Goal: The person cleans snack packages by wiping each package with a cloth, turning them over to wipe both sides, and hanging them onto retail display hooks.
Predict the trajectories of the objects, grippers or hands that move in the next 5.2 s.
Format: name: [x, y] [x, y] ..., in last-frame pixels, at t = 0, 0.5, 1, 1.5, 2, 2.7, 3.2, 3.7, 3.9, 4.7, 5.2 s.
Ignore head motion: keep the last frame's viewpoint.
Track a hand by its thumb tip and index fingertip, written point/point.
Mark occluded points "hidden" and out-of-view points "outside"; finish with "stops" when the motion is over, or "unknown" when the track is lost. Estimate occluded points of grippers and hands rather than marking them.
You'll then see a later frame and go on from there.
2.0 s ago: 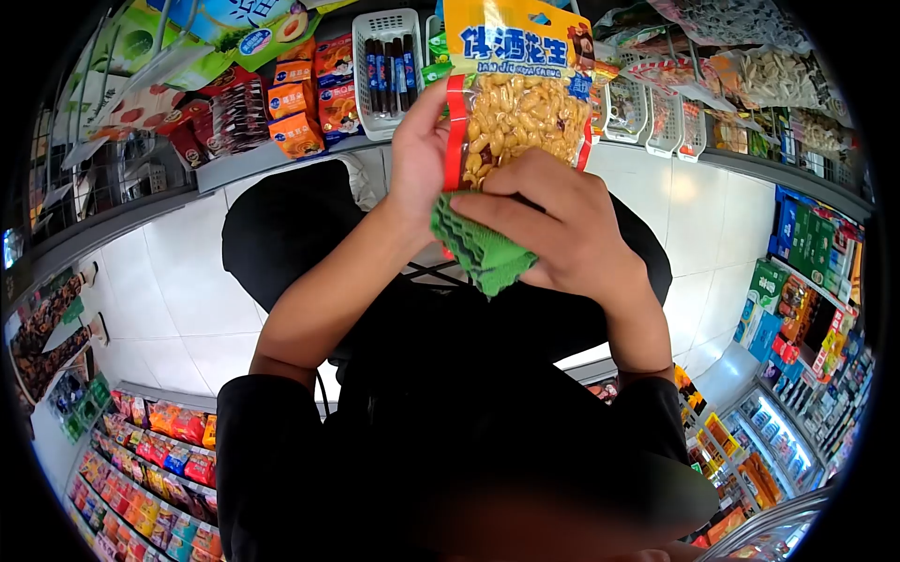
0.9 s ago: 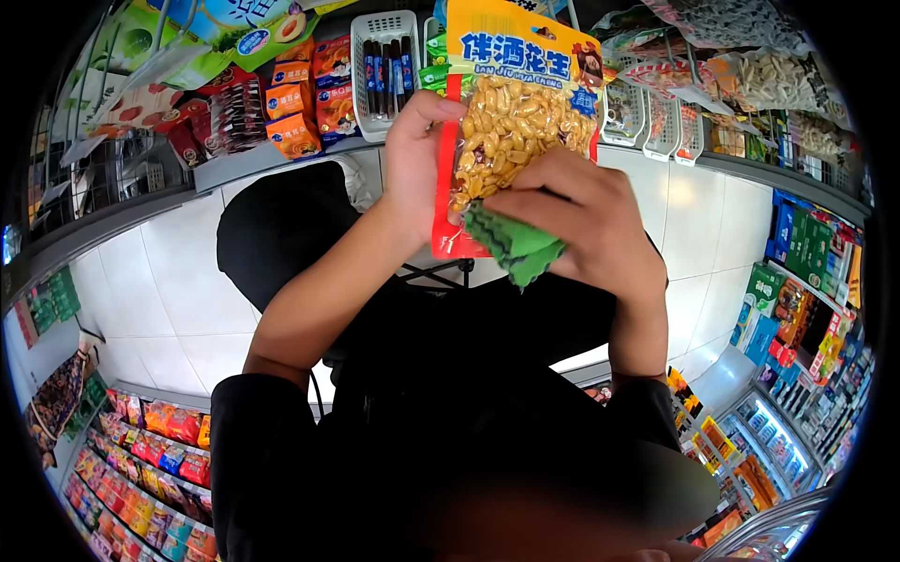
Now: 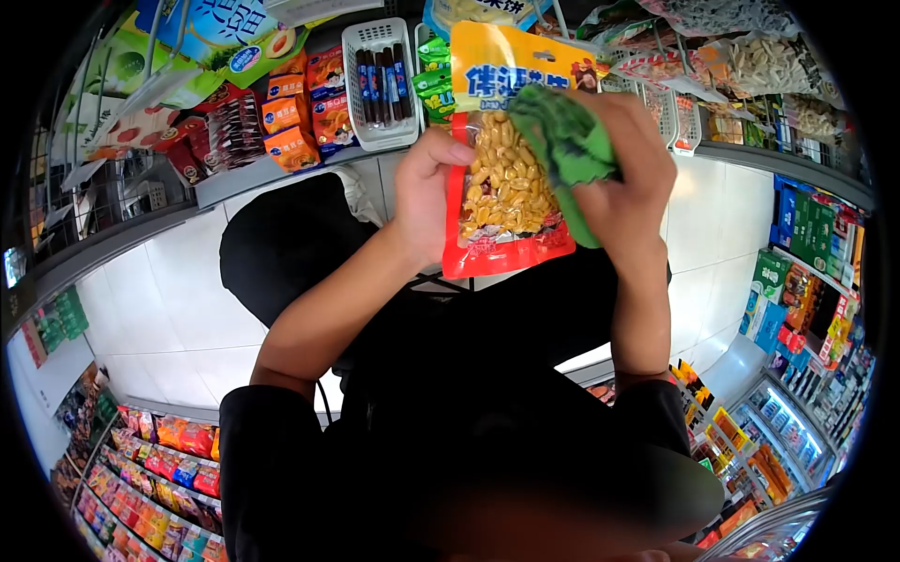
yellow and red peanut package: [520, 152] [538, 174] [540, 178] [537, 163] [528, 154] [526, 164] [524, 160] [514, 169] [510, 170] [515, 167] [499, 155]
green cleaning cloth: [568, 149] [614, 140] [609, 142] [605, 144] [604, 146] [655, 140] [655, 160] [650, 158] [645, 160] [627, 153] [601, 157]
left hand: [457, 144]/[527, 117] [492, 186]/[556, 145] [517, 196]/[549, 148] [508, 189]/[541, 139] [497, 182]/[532, 123] [460, 194]/[506, 119] [425, 152]/[502, 91] [431, 134]/[498, 93] [434, 134]/[498, 94] [465, 167]/[508, 127] [445, 127]/[495, 98]
right hand: [552, 151]/[561, 93] [593, 130]/[615, 87] [587, 114]/[609, 90] [592, 118]/[614, 95] [592, 115]/[612, 95] [645, 100]/[652, 87] [643, 132]/[659, 103] [621, 147]/[644, 104] [625, 155]/[641, 109] [601, 152]/[618, 105] [589, 158]/[598, 109]

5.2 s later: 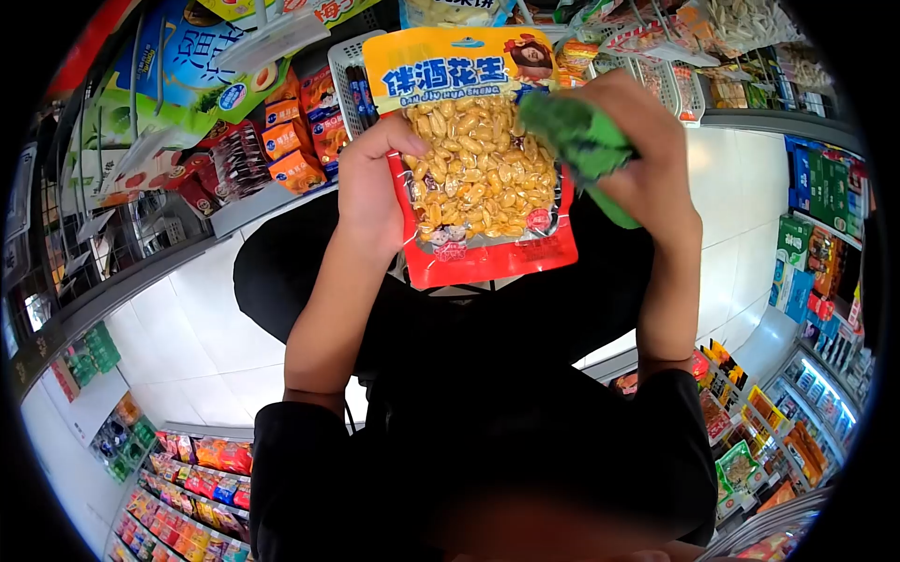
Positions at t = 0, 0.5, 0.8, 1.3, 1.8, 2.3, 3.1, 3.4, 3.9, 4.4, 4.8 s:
yellow and red peanut package: [475, 157] [470, 157] [479, 164] [449, 150] [440, 137] [436, 135] [441, 134] [436, 128] [430, 129] [433, 130] [446, 132]
green cleaning cloth: [581, 143] [584, 137] [606, 141] [565, 186] [525, 194] [486, 242] [565, 226] [552, 216] [518, 230] [497, 244] [472, 274]
left hand: [415, 139]/[464, 100] [404, 137]/[457, 96] [397, 136]/[464, 96] [386, 131]/[439, 92] [376, 126]/[428, 78] [360, 140]/[421, 83] [366, 136]/[423, 80] [364, 132]/[418, 77] [361, 134]/[413, 78] [370, 136]/[420, 77] [402, 137]/[443, 86]
right hand: [570, 146]/[567, 93] [567, 125]/[574, 85] [575, 120]/[583, 98] [554, 189]/[538, 148] [528, 194]/[507, 155] [506, 237]/[475, 207] [572, 222]/[558, 191] [567, 216]/[542, 183] [527, 228]/[512, 196] [516, 236]/[489, 210] [493, 259]/[464, 236]

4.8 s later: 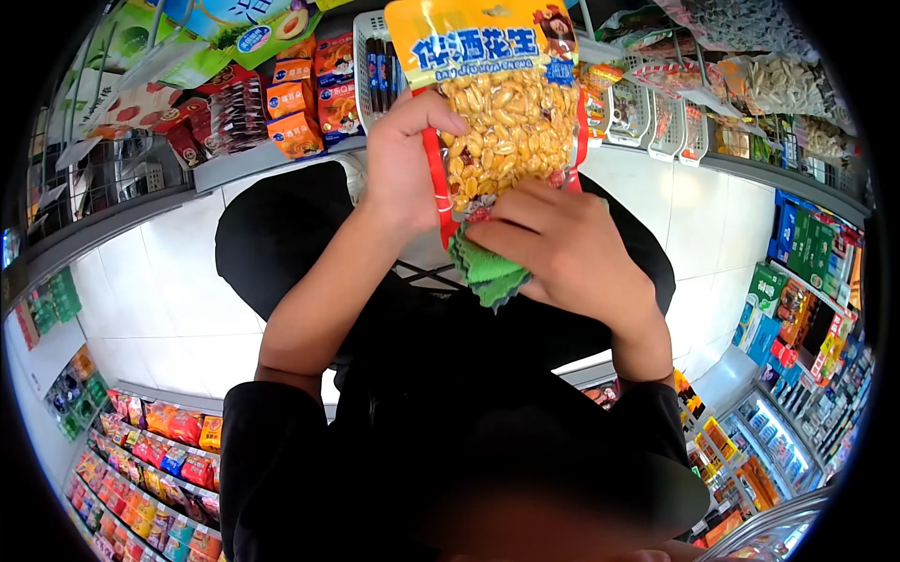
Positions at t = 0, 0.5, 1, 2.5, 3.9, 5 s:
yellow and red peanut package: [496, 121] [492, 121] [490, 116] [535, 171] [543, 187] [510, 164]
green cleaning cloth: [489, 270] [592, 212] [616, 195] [635, 185] [617, 172] [486, 256]
left hand: [453, 115]/[500, 75] [442, 116]/[502, 72] [427, 109]/[490, 65] [483, 187]/[529, 128] [514, 198]/[559, 151] [485, 92]/[529, 116]
right hand: [511, 258]/[491, 230] [585, 219]/[580, 176] [599, 192]/[610, 150] [626, 168]/[644, 126] [601, 170]/[621, 120] [503, 253]/[478, 219]

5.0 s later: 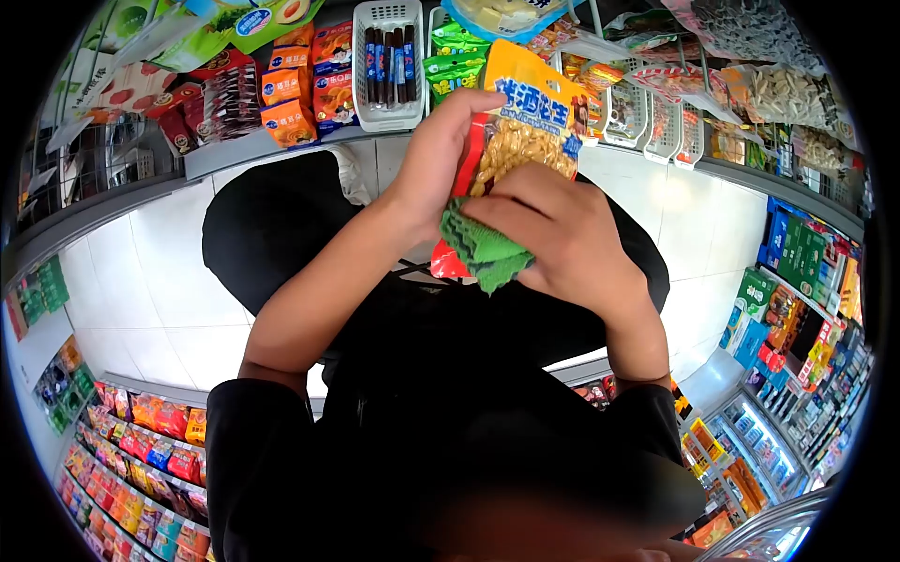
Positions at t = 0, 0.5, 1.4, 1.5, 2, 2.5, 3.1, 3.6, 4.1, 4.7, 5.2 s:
yellow and red peanut package: [513, 157] [507, 142] [541, 126] [546, 120] [555, 123] [525, 127] [524, 131] [518, 124] [527, 132] [543, 139] [540, 150]
green cleaning cloth: [485, 250] [480, 279] [584, 226] [606, 224] [666, 188] [673, 161] [633, 156] [624, 165] [651, 163] [662, 161] [661, 156]
left hand: [492, 83]/[533, 110] [455, 72]/[515, 81] [524, 170]/[506, 68] [534, 171]/[495, 48] [507, 123]/[493, 69] [447, 101]/[516, 96] [424, 92]/[508, 79] [417, 98]/[502, 78] [413, 121]/[517, 86] [431, 139]/[537, 97] [446, 141]/[536, 113]
right hand: [501, 248]/[479, 212] [508, 271]/[477, 247] [579, 196]/[563, 134] [621, 182]/[584, 126] [690, 122]/[658, 111] [659, 127]/[685, 110] [614, 148]/[637, 104] [611, 160]/[630, 124] [633, 152]/[662, 115] [649, 149]/[677, 112] [653, 154]/[673, 109]

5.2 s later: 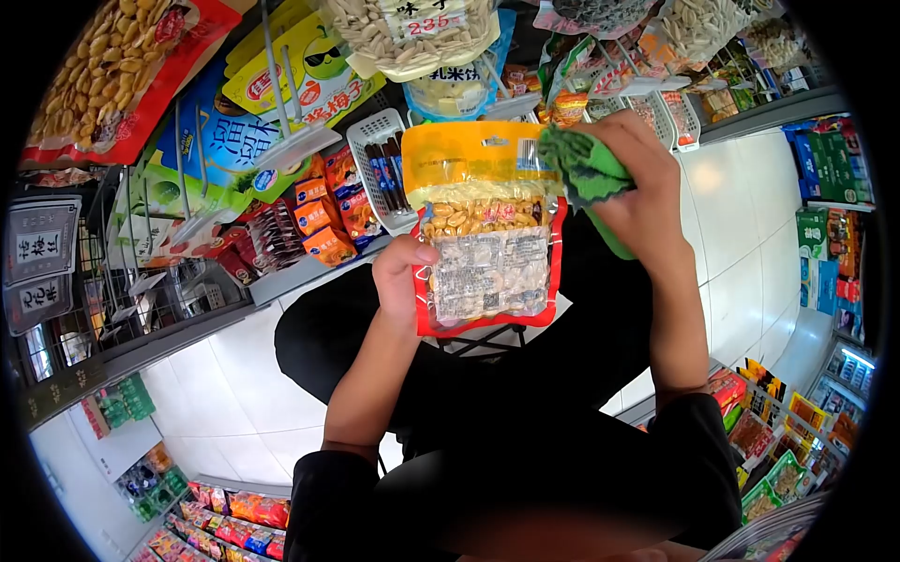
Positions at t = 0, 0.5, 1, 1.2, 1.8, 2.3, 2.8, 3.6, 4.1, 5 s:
yellow and red peanut package: [484, 226] [492, 229] [491, 229] [489, 230] [501, 242] [512, 248] [509, 248] [480, 223] [468, 222] [431, 212]
green cleaning cloth: [588, 177] [586, 173] [554, 201] [551, 210] [544, 225] [548, 190] [521, 217] [467, 309] [466, 346] [498, 303]
left hand: [409, 250]/[473, 197] [432, 256]/[489, 202] [437, 252]/[487, 199] [439, 254]/[492, 201] [450, 256]/[507, 217] [475, 254]/[520, 220] [450, 204]/[508, 202] [423, 196]/[468, 186] [404, 199]/[450, 179] [367, 206]/[405, 173]
right hand: [585, 178]/[574, 130] [577, 182]/[571, 137] [551, 209]/[543, 167] [548, 210]/[538, 168] [537, 230]/[526, 185] [536, 202]/[532, 146] [532, 225]/[511, 180] [482, 307]/[450, 279] [485, 325]/[463, 318] [517, 293]/[482, 272]

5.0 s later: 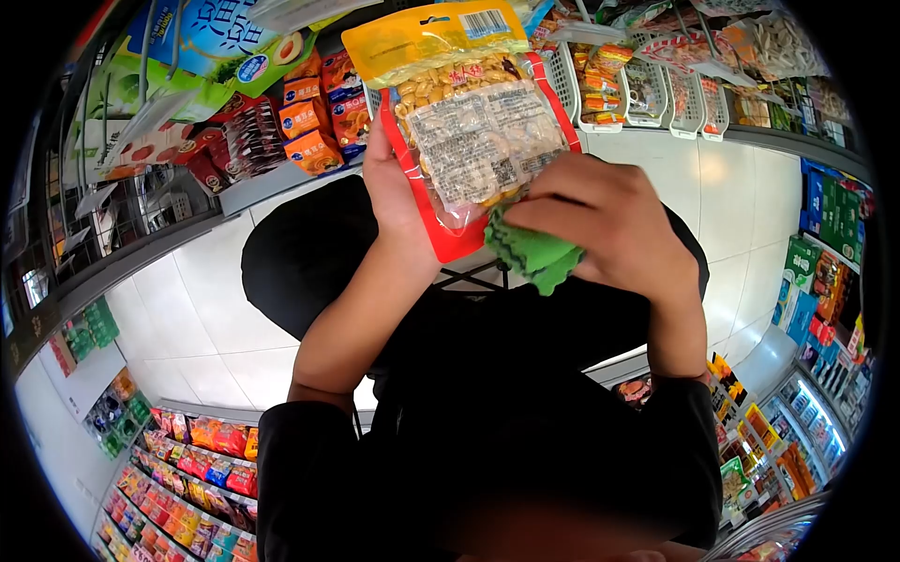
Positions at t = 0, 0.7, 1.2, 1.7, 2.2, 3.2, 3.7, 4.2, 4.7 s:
yellow and red peanut package: [468, 124] [457, 112] [462, 113] [457, 112] [452, 111] [476, 120] [490, 148] [537, 222] [676, 163]
green cleaning cloth: [534, 250] [577, 216] [560, 218] [576, 205] [616, 182] [593, 175] [574, 167] [600, 245] [625, 283]
left hand: [386, 103]/[446, 70] [359, 105]/[428, 64] [360, 107]/[432, 64] [349, 100]/[420, 62] [339, 100]/[405, 63] [367, 102]/[465, 59] [411, 185]/[496, 126] [511, 311]/[512, 143] unknown
right hand: [555, 242]/[525, 209] [580, 217]/[563, 177] [579, 208]/[557, 176] [579, 207]/[564, 169] [613, 180]/[611, 143] [592, 178]/[585, 135] [587, 189]/[575, 118] [580, 219]/[592, 163] [688, 128]/[643, 77]

